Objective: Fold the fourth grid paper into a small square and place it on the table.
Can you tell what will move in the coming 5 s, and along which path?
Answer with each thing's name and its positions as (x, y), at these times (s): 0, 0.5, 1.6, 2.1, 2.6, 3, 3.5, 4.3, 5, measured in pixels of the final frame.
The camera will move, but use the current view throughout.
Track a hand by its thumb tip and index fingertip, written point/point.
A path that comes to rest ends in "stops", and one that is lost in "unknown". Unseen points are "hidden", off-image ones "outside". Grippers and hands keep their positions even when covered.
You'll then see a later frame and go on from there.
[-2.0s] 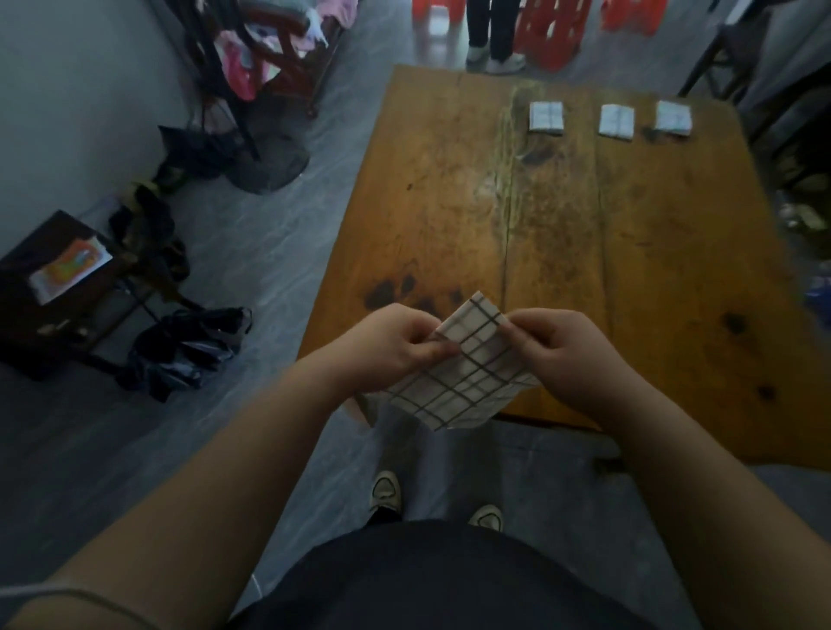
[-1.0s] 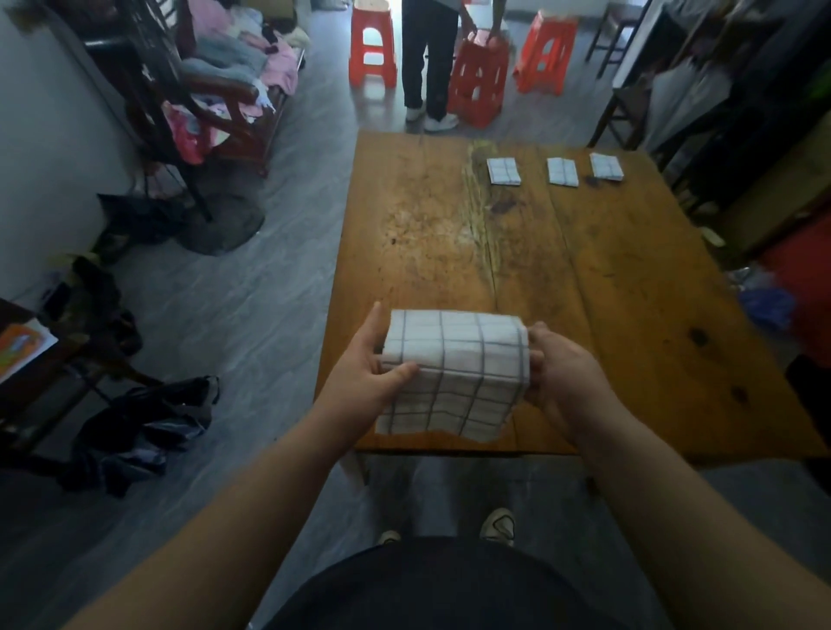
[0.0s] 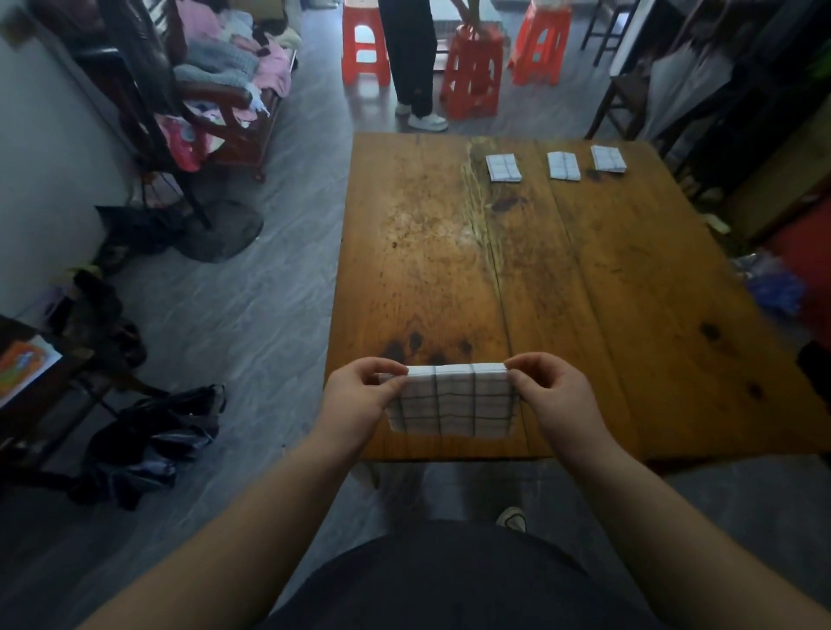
white grid paper: (452, 399) (445, 399) (458, 433) (463, 401) (450, 434) (444, 422) (441, 415) (437, 374) (457, 397)
left hand: (404, 376)/(406, 369) (397, 378)/(399, 372) (464, 399)/(450, 422) (397, 411)/(400, 428) (448, 388)/(450, 399) (438, 384)/(444, 400) (452, 376)/(464, 368) (402, 317)/(418, 323) (423, 391)/(430, 384)
right hand: (512, 372)/(506, 365) (502, 377)/(497, 374) (474, 375)/(466, 376) (501, 346)/(492, 349) (461, 367)/(450, 359) (461, 382)/(451, 384) (453, 383)/(443, 391) (472, 378)/(465, 344) (481, 390)/(474, 372)

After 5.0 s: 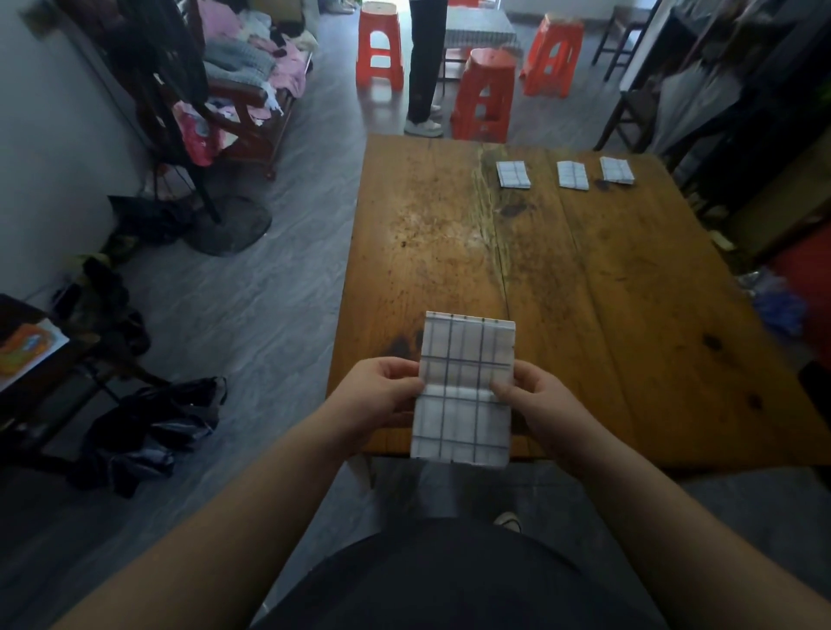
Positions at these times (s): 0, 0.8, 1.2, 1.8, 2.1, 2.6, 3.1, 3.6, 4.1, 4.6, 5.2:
white grid paper: (465, 388) (457, 421) (452, 444) (451, 445) (475, 446) (533, 442) (707, 519) outside outside outside outside
left hand: (432, 380)/(438, 375) (422, 377)/(430, 375) (441, 389)/(452, 371) (449, 392)/(452, 396) (472, 389)/(474, 396) (536, 393)/(538, 398) (723, 469)/(727, 478) outside outside outside outside
right hand: (488, 383)/(482, 366) (520, 406)/(502, 404) (450, 395)/(447, 409) (451, 402)/(446, 414) (482, 403)/(474, 417) (573, 428)/(561, 421) (747, 524)/(741, 552) outside outside outside outside

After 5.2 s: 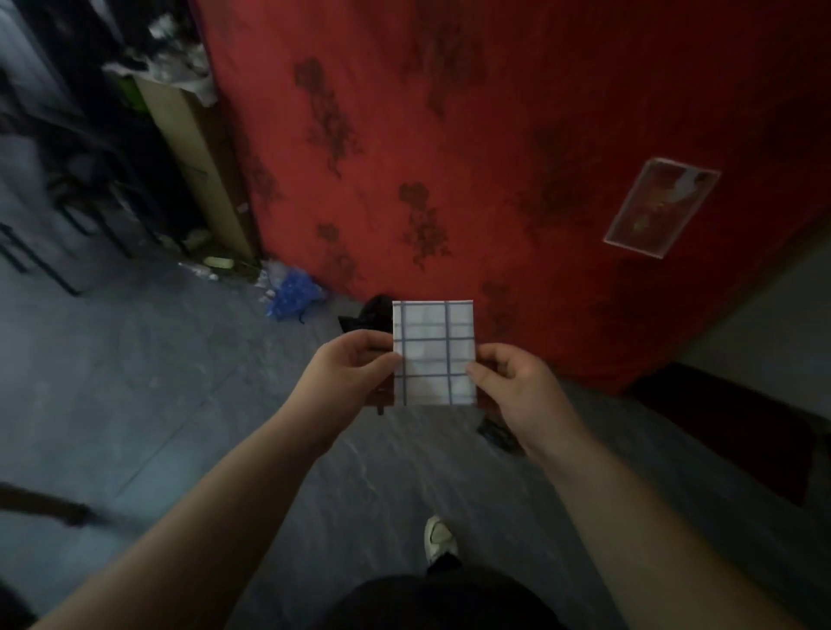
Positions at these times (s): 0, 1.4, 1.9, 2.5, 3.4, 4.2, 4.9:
white grid paper: (434, 352) outside outside outside outside outside outside
left hand: (396, 357)/(403, 352) outside outside outside outside outside outside
right hand: (464, 364)/(458, 356) outside outside outside outside unknown

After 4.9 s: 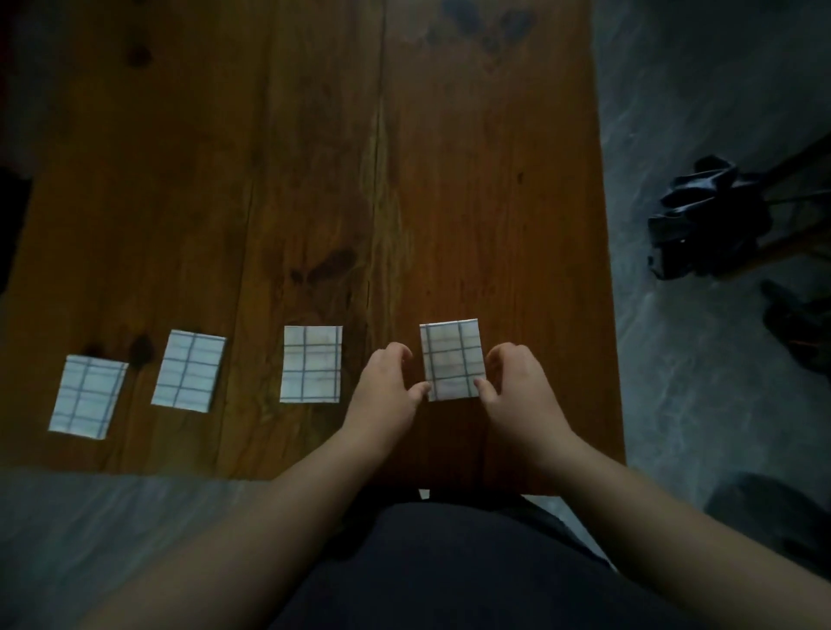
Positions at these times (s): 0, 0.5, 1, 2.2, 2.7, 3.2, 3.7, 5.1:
white grid paper: (452, 359) (456, 354) (457, 341) stops
white grid paper: (312, 364) (312, 364) (312, 364) (328, 360) (348, 343) (349, 335) (343, 336) (336, 335)
white grid paper: (188, 370) (188, 370) (188, 370) (188, 370) (188, 370) (188, 370) (188, 370) (205, 347)
left hand: (430, 381)/(414, 350) (435, 382)/(432, 339) (437, 372)/(433, 330) (285, 399)/(291, 356) (309, 374)/(314, 334) (315, 369)/(320, 330) (311, 370)/(315, 326) (173, 374)/(186, 340)
right hand: (476, 375)/(481, 356) (478, 386)/(476, 359) (479, 371)/(476, 347) (323, 403)/(324, 371) (344, 383)/(348, 352) (353, 369)/(352, 342) (346, 372)/(348, 340) (210, 383)/(216, 355)

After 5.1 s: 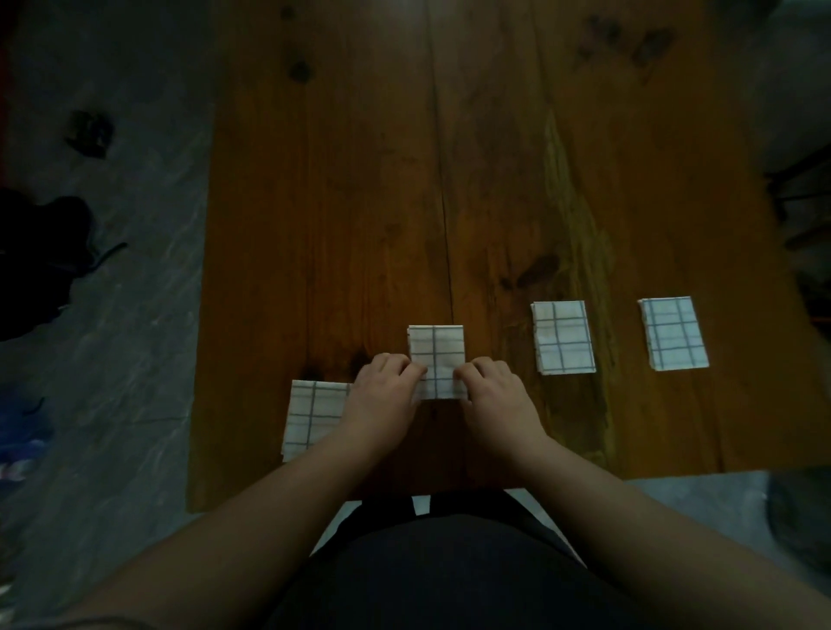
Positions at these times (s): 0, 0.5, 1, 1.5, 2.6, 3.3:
white grid paper: (436, 361) (450, 336) (446, 339) stops
white grid paper: (313, 416) (313, 416) (313, 416) (313, 416) (327, 386) (334, 349)
left hand: (421, 390)/(424, 354) (434, 367)/(434, 333) (427, 370)/(428, 340) (392, 377)/(398, 341) (299, 422)/(301, 382) (310, 380)/(311, 341)
right hand: (457, 396)/(453, 367) (474, 371)/(468, 340) (468, 376)/(462, 344) (440, 381)/(434, 349) (338, 426)/(334, 390) (345, 383)/(341, 350)

